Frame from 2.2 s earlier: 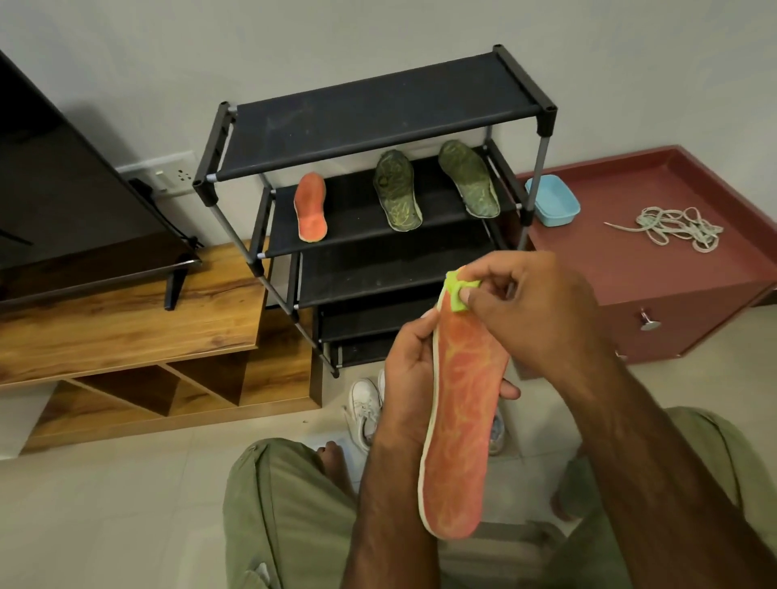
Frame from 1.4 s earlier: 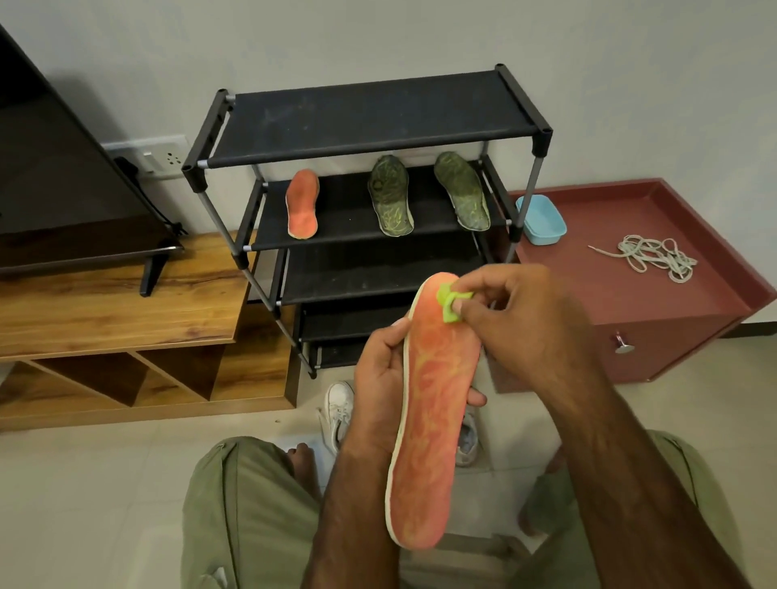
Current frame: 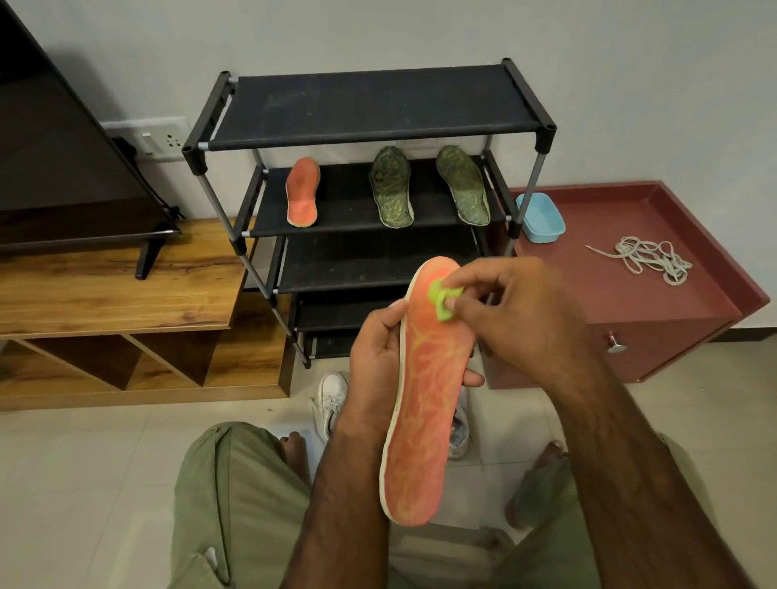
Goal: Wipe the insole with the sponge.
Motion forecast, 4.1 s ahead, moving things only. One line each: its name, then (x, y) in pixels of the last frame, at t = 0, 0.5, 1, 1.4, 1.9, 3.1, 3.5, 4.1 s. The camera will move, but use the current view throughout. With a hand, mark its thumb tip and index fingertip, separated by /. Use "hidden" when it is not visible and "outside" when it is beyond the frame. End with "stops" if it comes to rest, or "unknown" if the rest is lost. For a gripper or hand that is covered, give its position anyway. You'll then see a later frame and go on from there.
orange insole: (425, 391) (427, 391) (427, 394) (425, 392) (423, 394) (423, 384) (427, 379) (403, 353)
small yellow-green sponge: (443, 299) (424, 287) (417, 296) (436, 292) (409, 305) (452, 314) (460, 293) (467, 287)
left hand: (414, 307)/(463, 318) (416, 302)/(467, 304) (415, 304)/(465, 305) (415, 308)/(465, 309) (406, 313)/(450, 332) (409, 302)/(466, 321) (406, 292)/(453, 311) (427, 301)/(463, 330)
right hand: (445, 296)/(439, 282) (432, 279)/(424, 264) (421, 293)/(413, 278) (436, 290)/(433, 279) (409, 304)/(411, 290) (460, 317)/(452, 304) (465, 303)/(456, 290) (456, 294)/(469, 286)

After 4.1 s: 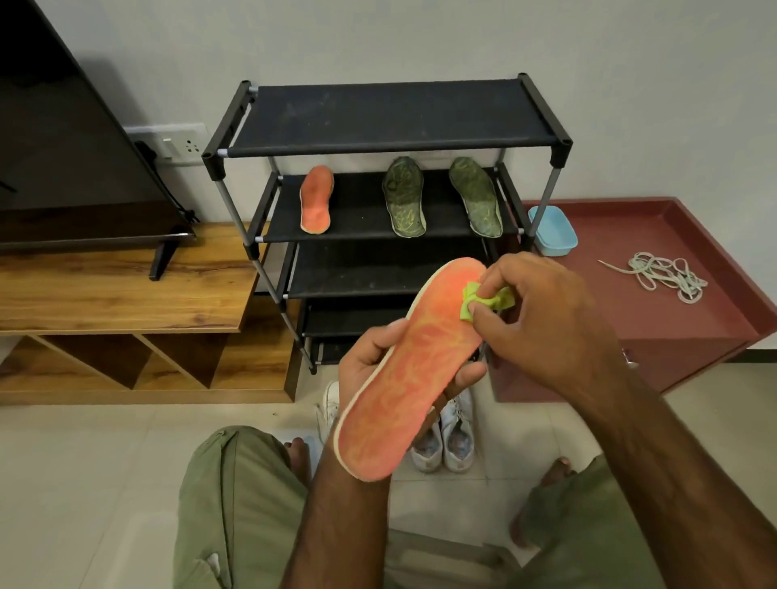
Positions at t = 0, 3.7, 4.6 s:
orange insole: (415, 364) (434, 365) (434, 360)
small yellow-green sponge: (482, 300) (431, 349) (459, 320)
left hand: (443, 313)/(476, 343) (458, 287)/(499, 284) (420, 356)/(464, 351)
right hand: (470, 306)/(484, 299) (460, 337)/(428, 340) (465, 323)/(451, 303)

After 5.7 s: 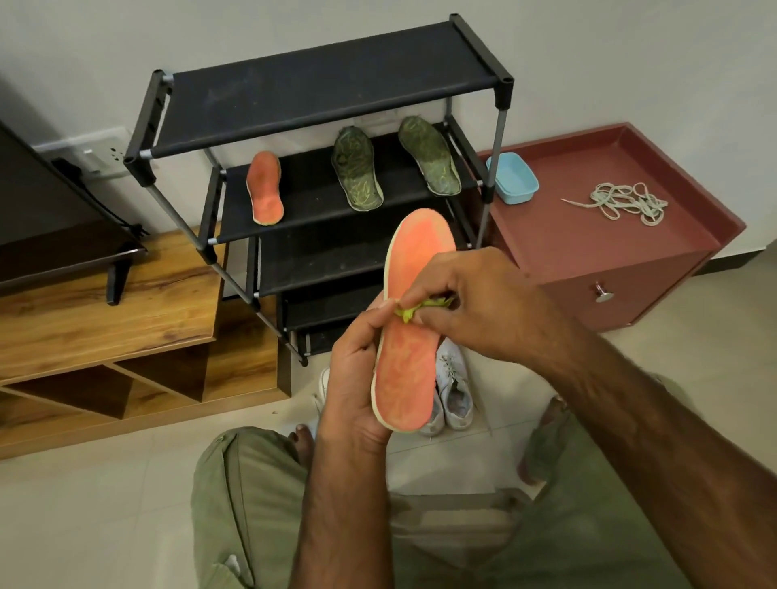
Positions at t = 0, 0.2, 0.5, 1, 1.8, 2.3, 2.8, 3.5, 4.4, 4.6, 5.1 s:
orange insole: (410, 319) (413, 317) (412, 317) (410, 319) (399, 327) (391, 324) (398, 317) (392, 326) (394, 344) (399, 342) (401, 340)
small yellow-green sponge: (419, 310) (431, 275) (425, 287) (415, 284) (423, 258) (404, 312) (416, 299) (390, 296) (375, 323) (372, 318) (382, 310)
left hand: (398, 304)/(424, 295) (398, 297)/(421, 289) (394, 299)/(420, 288) (388, 300)/(420, 291) (377, 291)/(409, 286) (369, 300)/(411, 296) (374, 293)/(417, 290) (367, 296)/(410, 289) (357, 317)/(414, 305) (362, 315)/(420, 304) (355, 314)/(419, 304)
right hand: (418, 314)/(399, 302) (431, 284)/(414, 271) (425, 292)/(409, 281) (412, 291)/(398, 281) (426, 265)/(408, 239) (416, 310)/(392, 307) (421, 301)/(404, 292) (393, 288)/(395, 280) (374, 321)/(365, 310) (376, 323)/(367, 311) (377, 311)/(376, 307)

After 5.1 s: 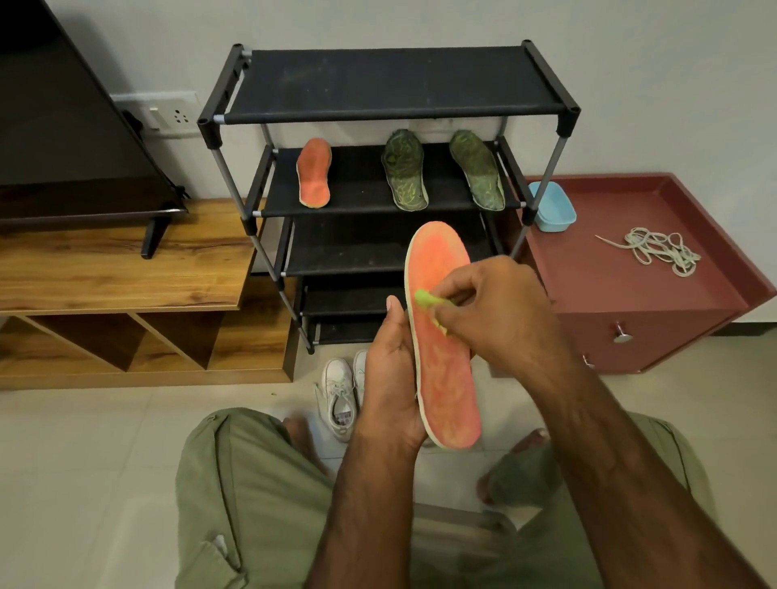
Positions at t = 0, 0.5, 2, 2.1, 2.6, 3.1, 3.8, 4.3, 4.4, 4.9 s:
orange insole: (439, 335) (437, 334) (450, 336) (447, 335) (440, 341) (442, 340) (437, 317) (444, 314) (445, 316) (451, 319)
small yellow-green sponge: (429, 302) (423, 327) (433, 327) (444, 308) (425, 333) (432, 318) (449, 297) (454, 305) (453, 310) (429, 310)
left hand: (400, 302)/(463, 304) (412, 302)/(465, 309) (417, 305)/(475, 307) (415, 304)/(469, 308) (409, 310)/(455, 312) (416, 307)/(461, 309) (413, 305)/(456, 308) (397, 316)/(456, 311) (398, 321)/(459, 314) (408, 328)/(454, 325)
right hand: (424, 302)/(423, 298) (422, 329)/(416, 327) (427, 331)/(430, 323) (435, 307)/(439, 301) (421, 332)/(419, 325) (433, 316)/(431, 304) (440, 316)/(438, 310) (449, 309)/(443, 289) (450, 306)/(443, 293) (431, 319)/(423, 309)

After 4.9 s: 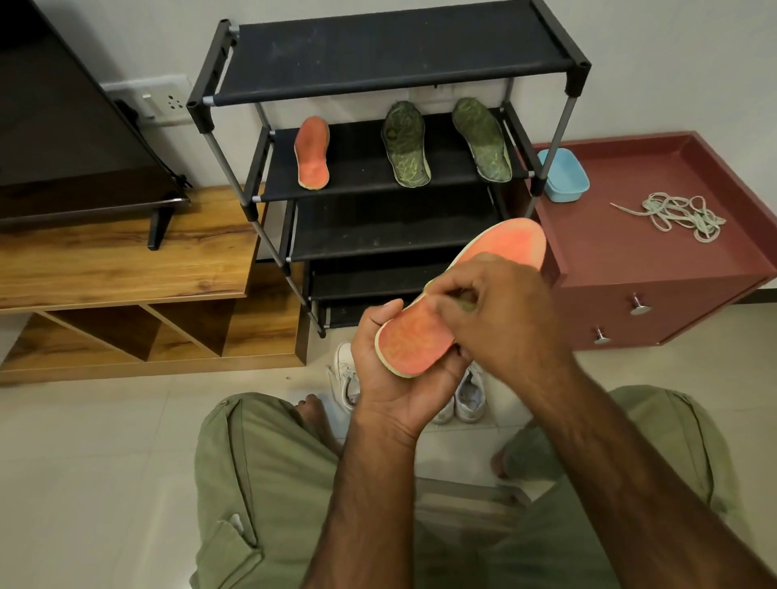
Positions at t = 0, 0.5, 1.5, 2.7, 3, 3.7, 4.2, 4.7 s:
orange insole: (454, 298) (452, 301) (450, 288) (452, 293) (458, 292) (463, 289) (475, 275) (475, 269)
small yellow-green sponge: (430, 289) (436, 282) (427, 320) (423, 301) (421, 299) (433, 296) (442, 292) (423, 298)
left hand: (410, 308)/(457, 303) (410, 305)/(456, 299) (411, 304)/(456, 295) (412, 301)/(460, 299) (406, 294)/(463, 300) (418, 301)/(465, 301) (414, 294)/(464, 290) (419, 289)/(466, 286)
right hand: (433, 298)/(423, 289) (444, 289)/(434, 276) (430, 336)/(420, 326) (431, 301)/(426, 289) (426, 301)/(422, 292) (436, 301)/(435, 294) (447, 294)/(445, 281) (423, 297)/(421, 289)

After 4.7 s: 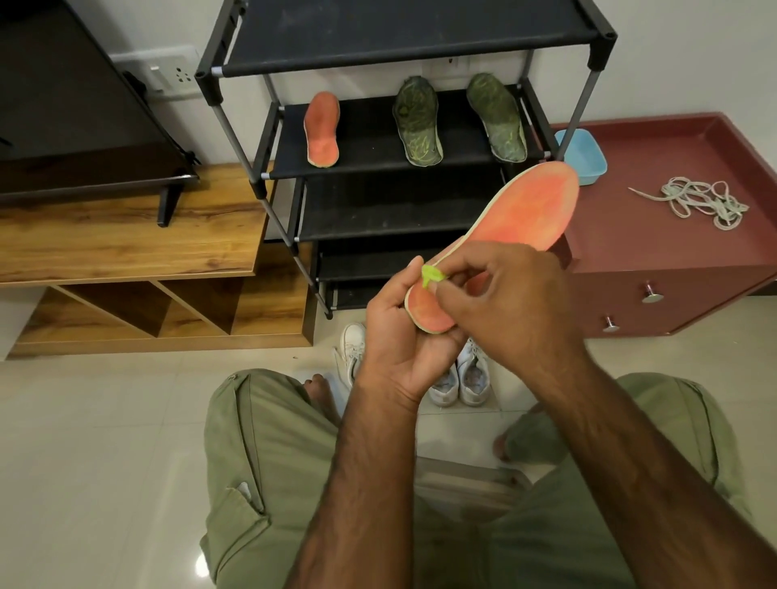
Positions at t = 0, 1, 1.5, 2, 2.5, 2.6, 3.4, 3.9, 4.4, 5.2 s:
orange insole: (486, 249) (473, 260) (477, 256) (478, 254) (472, 245) (470, 246) (470, 248) (469, 244) (474, 241) (461, 248)
small yellow-green sponge: (432, 276) (446, 263) (438, 271) (445, 272) (480, 253) (465, 265) (472, 312) (474, 315) (489, 285) (461, 288)
left hand: (428, 268)/(476, 266) (426, 274)/(472, 268) (428, 275)/(467, 271) (431, 278)/(474, 266) (429, 274)/(461, 255) (428, 275)/(458, 262) (430, 275)/(460, 256) (429, 274)/(457, 254) (428, 276)/(453, 254) (446, 289)/(465, 258)
right hand: (432, 275)/(431, 267) (447, 264)/(445, 254) (441, 268)/(441, 261) (446, 271)/(449, 266) (476, 258)/(469, 229) (457, 273)/(450, 253) (447, 289)/(452, 293) (446, 291)/(456, 298) (468, 261)/(470, 263) (456, 285)/(452, 263)

